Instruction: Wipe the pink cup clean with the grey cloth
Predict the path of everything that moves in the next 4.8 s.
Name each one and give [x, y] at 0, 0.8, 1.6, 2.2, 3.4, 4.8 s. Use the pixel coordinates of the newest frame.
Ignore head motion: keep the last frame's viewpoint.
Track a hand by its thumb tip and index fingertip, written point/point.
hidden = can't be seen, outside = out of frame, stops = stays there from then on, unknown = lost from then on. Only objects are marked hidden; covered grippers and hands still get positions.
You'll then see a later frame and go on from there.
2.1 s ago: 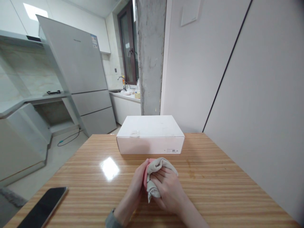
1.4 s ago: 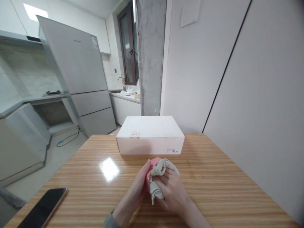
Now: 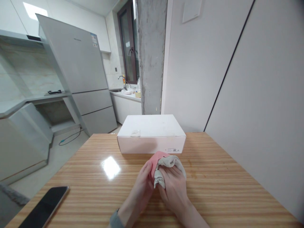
pink faceted cup: [155, 163] [146, 162] [153, 174] [155, 181] [161, 180] [163, 183]
grey cloth: [167, 166] [157, 166] [170, 161] [167, 166] [168, 161] [170, 161]
left hand: [152, 162]/[160, 159] [144, 155]/[150, 156] [145, 156]/[154, 157] [149, 158]/[156, 162] [152, 162]/[158, 167] [151, 163]/[159, 172]
right hand: [159, 178]/[154, 170] [157, 182]/[149, 167] [165, 173]/[164, 169] [166, 161]/[160, 162] [171, 163]/[169, 161] [172, 160]/[168, 159]

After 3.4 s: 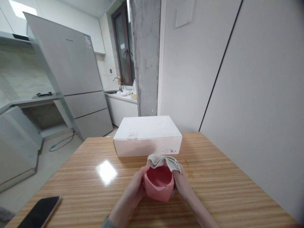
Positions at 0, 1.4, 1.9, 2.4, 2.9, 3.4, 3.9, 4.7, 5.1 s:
pink faceted cup: [159, 182] [161, 185] [157, 172] [159, 179] [161, 176] [157, 172] [163, 181] [159, 179] [157, 171]
grey cloth: [165, 163] [167, 163] [171, 164] [168, 160] [172, 161] [171, 162] [170, 159] [168, 160] [170, 163]
right hand: [168, 164]/[167, 162] [169, 161]/[165, 161] [169, 166]/[165, 161] [170, 163]/[166, 162] [173, 163]/[169, 162] [168, 162]/[163, 160] [172, 158]/[167, 158] [170, 159]/[167, 159] [169, 164]/[165, 157]

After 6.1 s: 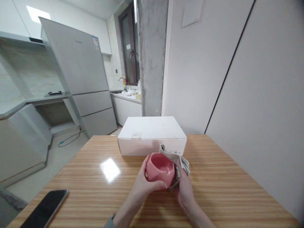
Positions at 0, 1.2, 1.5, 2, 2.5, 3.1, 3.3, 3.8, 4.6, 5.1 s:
pink faceted cup: [160, 170] [155, 167] [160, 166] [153, 165] [159, 162] [157, 164] [154, 164] [159, 166] [159, 165] [156, 166]
left hand: [164, 181]/[152, 155] [145, 161]/[145, 158] [147, 163]/[151, 157] [148, 162]/[144, 157] [147, 161]/[147, 154] [151, 164]/[147, 156] [151, 164]/[144, 154] [148, 161]/[151, 155] [145, 160]/[145, 152] [148, 162]/[151, 158]
right hand: [176, 161]/[171, 157] [173, 165]/[170, 157] [180, 156]/[170, 153] [177, 158]/[170, 155] [181, 158]/[173, 154] [177, 163]/[173, 156] [176, 163]/[172, 157] [178, 163]/[175, 156] [178, 162]/[175, 156] [174, 162]/[171, 157]

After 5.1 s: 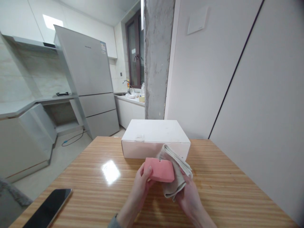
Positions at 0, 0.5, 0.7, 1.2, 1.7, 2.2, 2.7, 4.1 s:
pink faceted cup: [159, 170] [164, 165] [162, 166] [158, 168] [154, 166] [161, 166] [157, 169] [159, 167]
left hand: [151, 165]/[154, 161] [149, 163]/[153, 158] [149, 165]/[154, 160] [152, 168]/[151, 161] [153, 168]/[147, 159] stops

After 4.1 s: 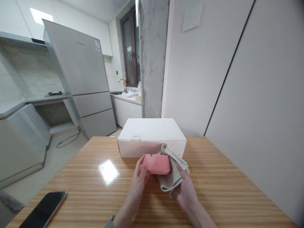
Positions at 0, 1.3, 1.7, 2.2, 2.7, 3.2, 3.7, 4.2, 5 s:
pink faceted cup: [157, 165] [159, 166] [157, 169] [159, 166] [161, 169] [155, 168] [163, 170] [159, 172] [159, 173]
grey cloth: [172, 168] [175, 169] [174, 168] [176, 167] [177, 168] [173, 167] [178, 166] [176, 169] [176, 169]
left hand: [145, 162]/[145, 155] [146, 163]/[149, 156] [150, 167]/[150, 159] [144, 162]/[149, 157] [149, 167]/[150, 156] [155, 170]/[146, 157] [149, 165]/[152, 157] [149, 167]/[155, 164] [151, 169]/[150, 155]

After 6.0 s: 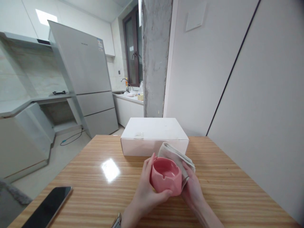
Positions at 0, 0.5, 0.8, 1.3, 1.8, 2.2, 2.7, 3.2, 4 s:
pink faceted cup: [166, 176] [155, 167] [163, 168] [166, 174] [159, 168] [164, 172] [160, 171] [160, 169] [157, 168]
grey cloth: [180, 161] [174, 168] [180, 165] [180, 163] [176, 167] [181, 164] [176, 168] [178, 167] [175, 167]
left hand: [168, 190]/[155, 154] [146, 160]/[146, 155] [153, 163]/[150, 154] [162, 180]/[155, 155] [157, 169]/[147, 157] [153, 162]/[154, 158] [147, 159]/[155, 160] [148, 159]/[153, 158] [153, 164]/[149, 157]
right hand: [181, 160]/[175, 159] [177, 166]/[175, 159] [180, 163]/[178, 158] [181, 160]/[174, 158] [177, 163]/[173, 157] [179, 162]/[175, 158] [176, 162]/[172, 157] [179, 163]/[176, 157] [176, 164]/[173, 158]

